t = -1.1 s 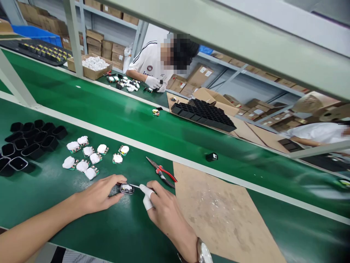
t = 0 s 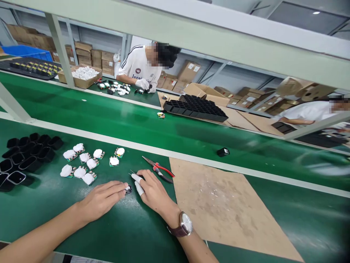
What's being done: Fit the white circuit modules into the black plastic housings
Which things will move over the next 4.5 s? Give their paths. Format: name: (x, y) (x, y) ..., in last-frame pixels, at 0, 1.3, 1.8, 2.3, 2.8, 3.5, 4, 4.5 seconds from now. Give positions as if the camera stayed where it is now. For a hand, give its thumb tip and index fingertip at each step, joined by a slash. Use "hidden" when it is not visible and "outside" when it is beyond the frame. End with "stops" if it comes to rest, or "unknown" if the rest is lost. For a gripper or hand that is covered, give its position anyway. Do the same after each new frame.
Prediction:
black housing with white module: (127, 189) hidden (127, 133) stops
metal tweezers: (135, 176) (156, 179) (154, 178) (147, 178) (139, 178) stops
black plastic housing: (56, 142) (56, 142) (56, 142) (54, 142) (112, 183) (115, 193) stops
white circuit module: (120, 152) (120, 152) (120, 152) (120, 152) (130, 183) (126, 189) (125, 196) (121, 195)
left hand: (120, 196)/(130, 195) (120, 135)/(119, 133) (109, 161)/(111, 162) (60, 141)/(56, 145) (118, 189)/(113, 188) (119, 203)/(121, 177) (121, 204)/(120, 188) (120, 202)/(121, 187)
right hand: (141, 183)/(133, 179) (148, 181)/(144, 184) (156, 184)/(146, 181) (129, 161)/(126, 155) (135, 185)/(128, 174) (133, 195)/(127, 181) (132, 202)/(127, 186) (127, 200)/(119, 182)

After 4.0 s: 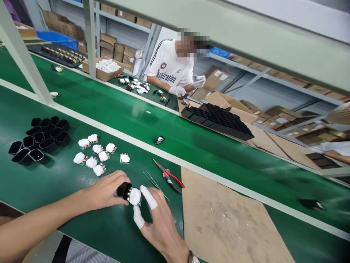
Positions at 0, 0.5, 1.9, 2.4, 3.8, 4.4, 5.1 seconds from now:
white circuit module: (135, 196) (130, 193) (133, 193) (130, 193) (130, 193) (130, 192) (130, 189)
right hand: (142, 204)/(141, 187) (137, 201)/(133, 181) (143, 206)/(139, 199) (145, 206)/(138, 207) (144, 205)/(140, 212) (144, 204)/(140, 211) (137, 198)/(133, 193)

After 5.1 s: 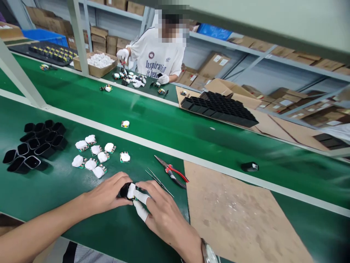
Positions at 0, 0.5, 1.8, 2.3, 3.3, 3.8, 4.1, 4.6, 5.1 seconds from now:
metal tweezers: (160, 183) (160, 183) (160, 183) (160, 183) (160, 183) (160, 183) (160, 183) (155, 180) (145, 191)
white circuit module: (131, 191) (137, 193) (147, 196) (138, 194) (134, 192) (134, 191) (131, 189) (131, 186) (132, 191)
left hand: (132, 200)/(133, 186) (130, 140)/(132, 129) (129, 193)/(136, 179) (130, 197)/(138, 181) (130, 197)/(138, 183) (133, 200)/(140, 183) (133, 201)/(139, 184) (129, 195)/(137, 178) (135, 208)/(136, 188)
right hand: (139, 200)/(134, 196) (148, 201)/(142, 189) (154, 205)/(148, 193) (148, 207)/(145, 193) (144, 202)/(136, 193) (146, 203)/(136, 192) (138, 202)/(133, 197) (159, 187)/(153, 178) (161, 208)/(152, 210)

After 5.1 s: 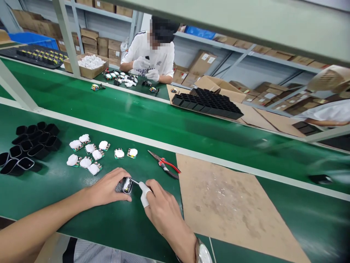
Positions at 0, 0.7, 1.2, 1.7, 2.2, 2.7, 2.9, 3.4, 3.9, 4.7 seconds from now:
metal tweezers: (139, 183) (135, 182) (134, 183) (133, 183) (133, 181) (147, 168) (148, 169) (152, 168) stops
black plastic housing: (125, 186) (123, 185) (123, 185) (124, 185) (123, 184) (128, 184) (133, 177) (109, 118) (139, 124) (139, 124)
white circuit module: (127, 185) (126, 184) (126, 184) (126, 184) (126, 184) (130, 183) (135, 177) (111, 117) (140, 123) (140, 123)
white circuit module: (132, 153) (132, 153) (132, 153) (132, 153) (132, 153) (132, 153) (132, 153) (132, 153) (130, 154) (134, 178)
black plastic housing: (28, 165) (28, 165) (28, 165) (28, 165) (28, 165) (28, 165) (28, 165) (25, 168) (22, 172) (125, 172)
left hand: (130, 199)/(131, 181) (122, 190)/(134, 173) (121, 190)/(134, 172) (121, 190)/(134, 172) (121, 190)/(134, 171) (125, 189)/(126, 195) (127, 179)/(129, 183) (107, 121)/(104, 115) (30, 173)/(20, 175) (123, 180)/(132, 157)
right hand: (154, 196)/(146, 199) (149, 190)/(143, 195) (144, 188)/(139, 192) (146, 189)/(144, 197) (145, 185)/(141, 192) (153, 173)/(148, 166) (152, 174)/(149, 166) (156, 174)/(154, 167) (135, 160)/(131, 156) (143, 184)/(134, 172)

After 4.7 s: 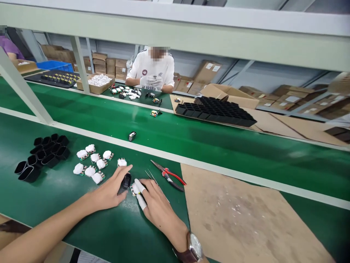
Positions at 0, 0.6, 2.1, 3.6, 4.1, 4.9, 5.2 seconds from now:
metal tweezers: (155, 182) (155, 182) (155, 182) (134, 184) (133, 186) (131, 183) (144, 176)
white circuit module: (135, 188) (137, 185) (131, 188) (128, 187) stops
black plastic housing: (126, 181) (127, 185) stops
left hand: (124, 189)/(132, 166) (128, 191)/(131, 169) (127, 195)/(134, 173) (125, 192)/(132, 172) (125, 192)/(132, 173) (126, 192)/(133, 174) (126, 196)/(130, 181)
right hand: (144, 194)/(134, 182) (143, 192)/(139, 180) (135, 198)/(132, 189) (143, 190)/(135, 188) (143, 190)/(140, 195) (143, 188)/(141, 196) (152, 180)/(145, 175)

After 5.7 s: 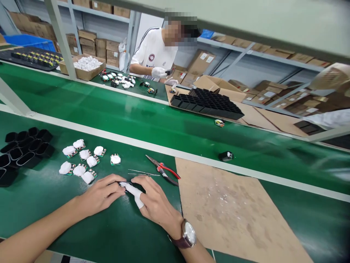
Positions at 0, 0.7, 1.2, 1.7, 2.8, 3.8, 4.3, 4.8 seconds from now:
white circuit module: (124, 186) (115, 149) (110, 128) (100, 120) stops
black plastic housing: (122, 186) (122, 176) (109, 130) (100, 122) stops
white circuit module: (115, 159) (115, 159) (115, 159) (115, 159) (130, 176) (124, 187) stops
left hand: (122, 191)/(125, 194) (118, 170)/(116, 173) (113, 132)/(107, 131) (47, 115)/(42, 106) (116, 187)/(118, 184) (115, 189)/(121, 170) stops
right hand: (138, 193)/(129, 193) (151, 181)/(142, 175) (158, 183)/(148, 177) (152, 183)/(146, 177) (136, 183)/(132, 172) (131, 195)/(123, 180) (132, 194)/(125, 179) (132, 193)/(126, 175)

